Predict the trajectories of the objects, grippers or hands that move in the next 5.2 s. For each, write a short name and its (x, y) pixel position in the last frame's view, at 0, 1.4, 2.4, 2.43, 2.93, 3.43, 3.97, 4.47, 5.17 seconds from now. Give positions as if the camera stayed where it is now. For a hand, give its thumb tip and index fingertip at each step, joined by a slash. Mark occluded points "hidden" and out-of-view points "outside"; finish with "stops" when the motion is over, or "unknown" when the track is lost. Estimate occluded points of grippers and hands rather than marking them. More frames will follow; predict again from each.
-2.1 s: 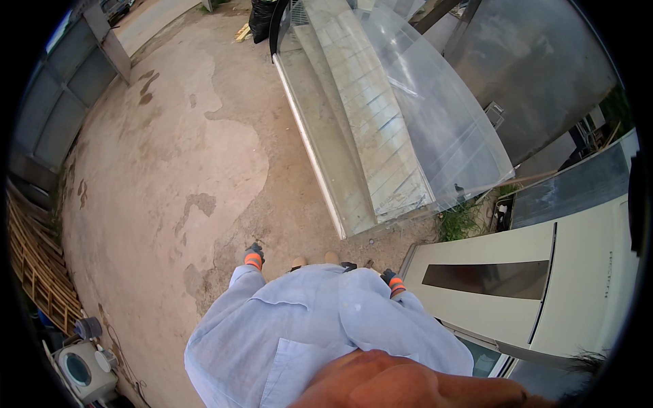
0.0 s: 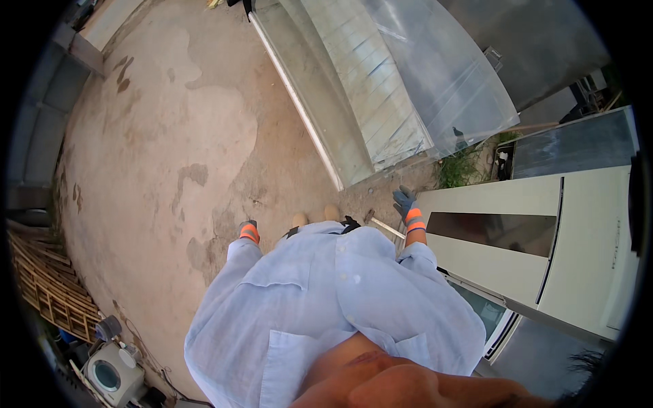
large clear glass sheet: (388, 73) (396, 94) (394, 98) (395, 99) (402, 103) (408, 102) (412, 86) (394, 57) (394, 64)
left hand: (251, 220)/(253, 223) (244, 220)/(246, 221) (253, 216)/(253, 217) (254, 219)/(254, 220) (285, 224)/(283, 224) (294, 188)/(292, 186) (290, 203)/(292, 205) (373, 190)/(369, 188) (363, 189)/(357, 190)
right hand: (396, 194)/(399, 189) (428, 148)/(430, 142) (435, 142)/(432, 139) (434, 142)/(430, 139) (432, 147)/(427, 142) (439, 148)/(433, 145) (437, 152)/(431, 149) (483, 123)/(470, 121) (476, 128)/(473, 115)

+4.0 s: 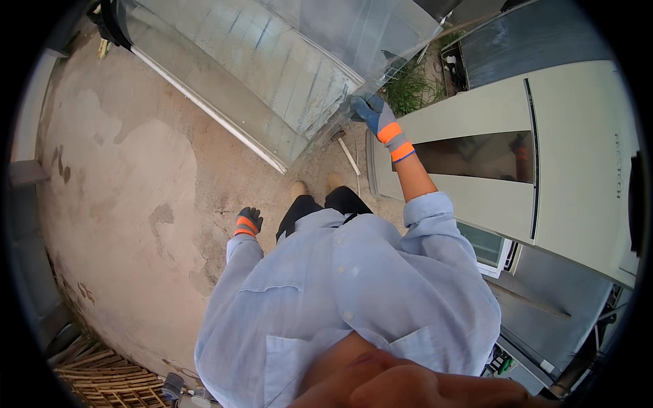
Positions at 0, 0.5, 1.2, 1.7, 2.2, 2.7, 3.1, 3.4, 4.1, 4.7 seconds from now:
large clear glass sheet: (286, 46) (264, 24) (268, 28) (262, 27) (269, 30) (276, 30) (276, 30) (279, 30) (273, 30) (273, 33)
left hand: (245, 207)/(249, 206) (315, 159)/(311, 157) (308, 158)/(304, 162) (306, 154)/(302, 157) (298, 169)/(299, 167) (316, 160)/(320, 160) (321, 163)/(321, 168) (325, 166)/(323, 169) (320, 167)/(317, 169) (309, 167)/(312, 161)
right hand: (354, 101)/(348, 99) (399, 44)/(382, 47) (393, 53)/(384, 39) (393, 39)/(383, 35) (405, 39)/(389, 38) (409, 41)/(396, 30) (407, 50)/(403, 37) (413, 51)/(405, 39) (409, 52)/(395, 48) (421, 50)/(402, 42)

